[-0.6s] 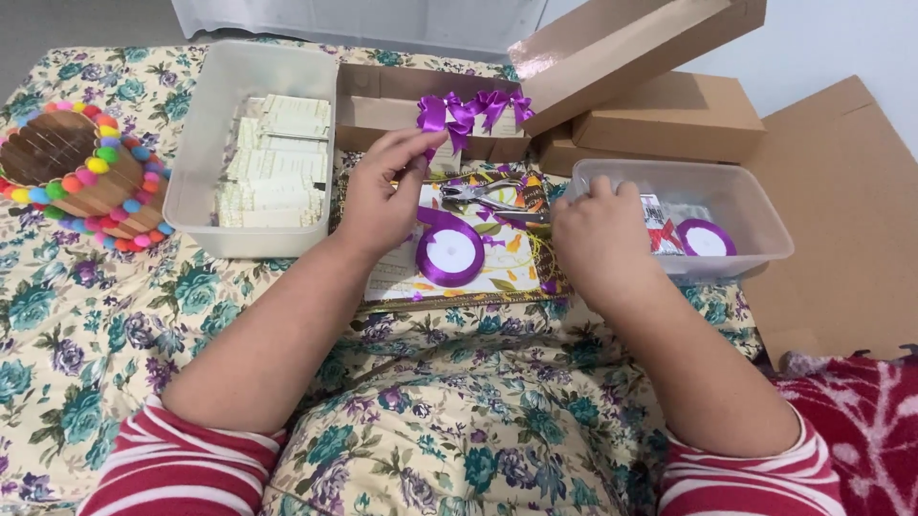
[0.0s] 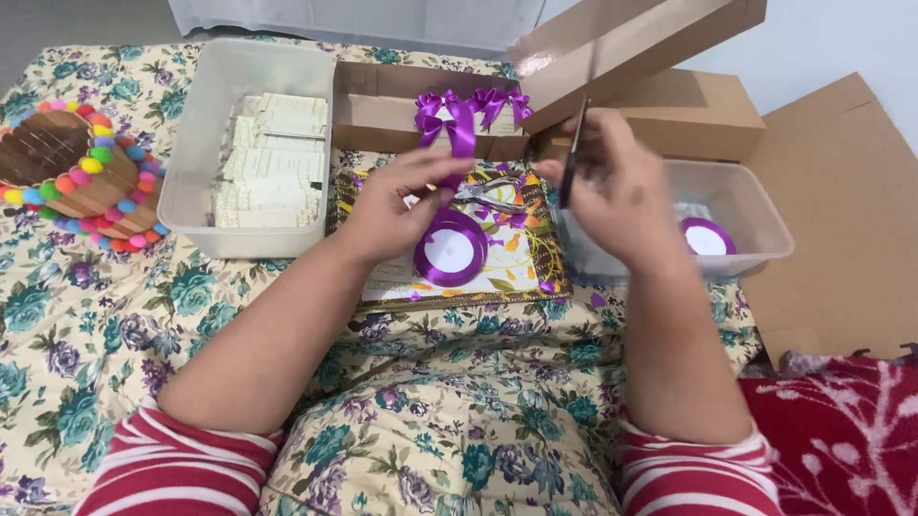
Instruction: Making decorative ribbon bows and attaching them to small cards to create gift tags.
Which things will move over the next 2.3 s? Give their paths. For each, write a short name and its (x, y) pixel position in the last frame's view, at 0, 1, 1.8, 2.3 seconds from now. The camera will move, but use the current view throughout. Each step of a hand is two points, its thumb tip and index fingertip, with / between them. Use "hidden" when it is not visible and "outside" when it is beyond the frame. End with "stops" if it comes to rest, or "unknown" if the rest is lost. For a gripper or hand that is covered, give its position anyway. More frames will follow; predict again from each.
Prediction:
black-handled scissors: (578, 132) (490, 136) (535, 121) (551, 120)
left hand: (451, 189)/(473, 159) (453, 169)/(452, 160) (462, 204)/(459, 158) (446, 183)/(457, 150)
right hand: (538, 164)/(566, 127) (460, 184)/(473, 157) (479, 156)/(507, 141) (491, 150)/(519, 140)

